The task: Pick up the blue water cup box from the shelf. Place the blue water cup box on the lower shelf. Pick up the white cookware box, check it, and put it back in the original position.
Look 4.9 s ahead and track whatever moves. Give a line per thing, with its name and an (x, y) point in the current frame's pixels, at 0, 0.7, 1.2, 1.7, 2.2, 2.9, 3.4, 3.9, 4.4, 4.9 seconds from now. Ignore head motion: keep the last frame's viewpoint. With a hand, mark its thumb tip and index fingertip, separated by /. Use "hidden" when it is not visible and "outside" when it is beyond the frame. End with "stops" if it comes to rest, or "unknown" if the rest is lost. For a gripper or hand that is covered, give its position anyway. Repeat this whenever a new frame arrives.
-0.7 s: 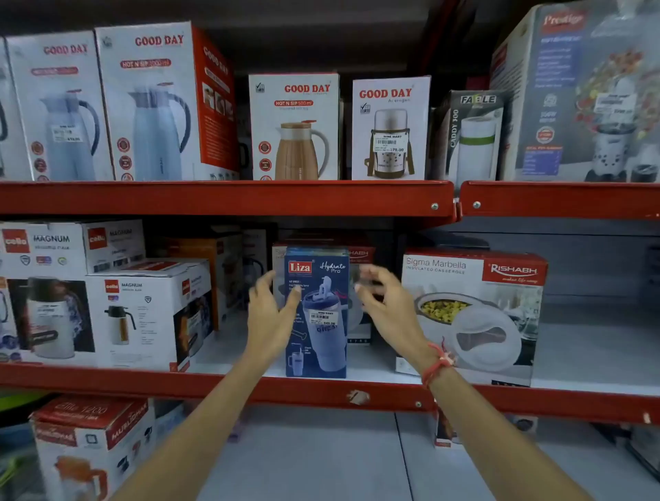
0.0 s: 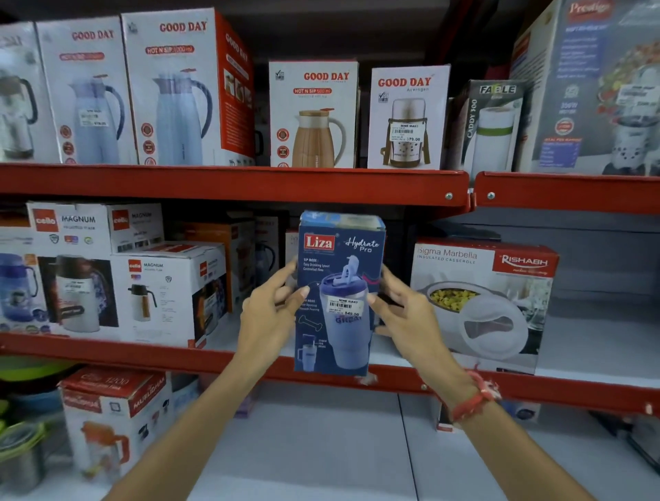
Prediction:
blue Liza water cup box: (337, 294) (357, 455) (355, 466) (361, 475) (362, 444) stops
white Rishabh casserole box: (482, 307) (482, 307) (482, 307) (482, 307) (482, 307) (443, 293) (420, 315) (381, 304) (338, 290) (333, 298)
left hand: (306, 290)/(297, 255) (320, 475)/(313, 428) (331, 489)/(323, 478) (335, 489)/(328, 470) (404, 324)/(391, 304) (392, 306)/(387, 297) (335, 348)/(322, 309) (296, 337)/(293, 300) (286, 310)/(281, 287) (280, 319)/(274, 302)
right hand: (367, 294)/(373, 255) (396, 474)/(398, 422) (390, 493)/(388, 456) (402, 488)/(388, 454) (481, 331)/(520, 306) (492, 315)/(509, 284) (510, 346)/(520, 293) (465, 337)/(478, 287) (390, 312)/(403, 281) (381, 319)/(392, 292)

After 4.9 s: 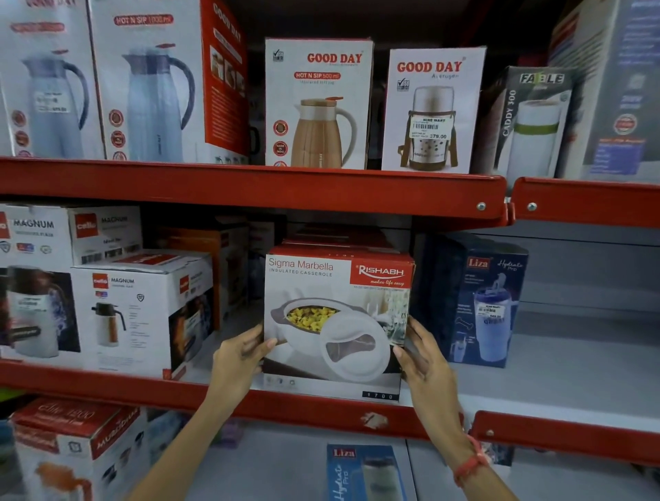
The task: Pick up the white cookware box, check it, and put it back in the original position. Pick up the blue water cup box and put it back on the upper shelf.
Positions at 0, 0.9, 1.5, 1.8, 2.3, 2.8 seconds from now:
blue Liza water cup box: (363, 476) outside outside (439, 490) (494, 449) (534, 341)
left hand: (273, 345)/(267, 324) outside outside outside/(353, 433) (421, 462)/(419, 398) (492, 343)/(475, 312)
right hand: (393, 350)/(406, 317) outside outside outside/(497, 424) (573, 472)/(540, 387) (580, 346)/(570, 318)

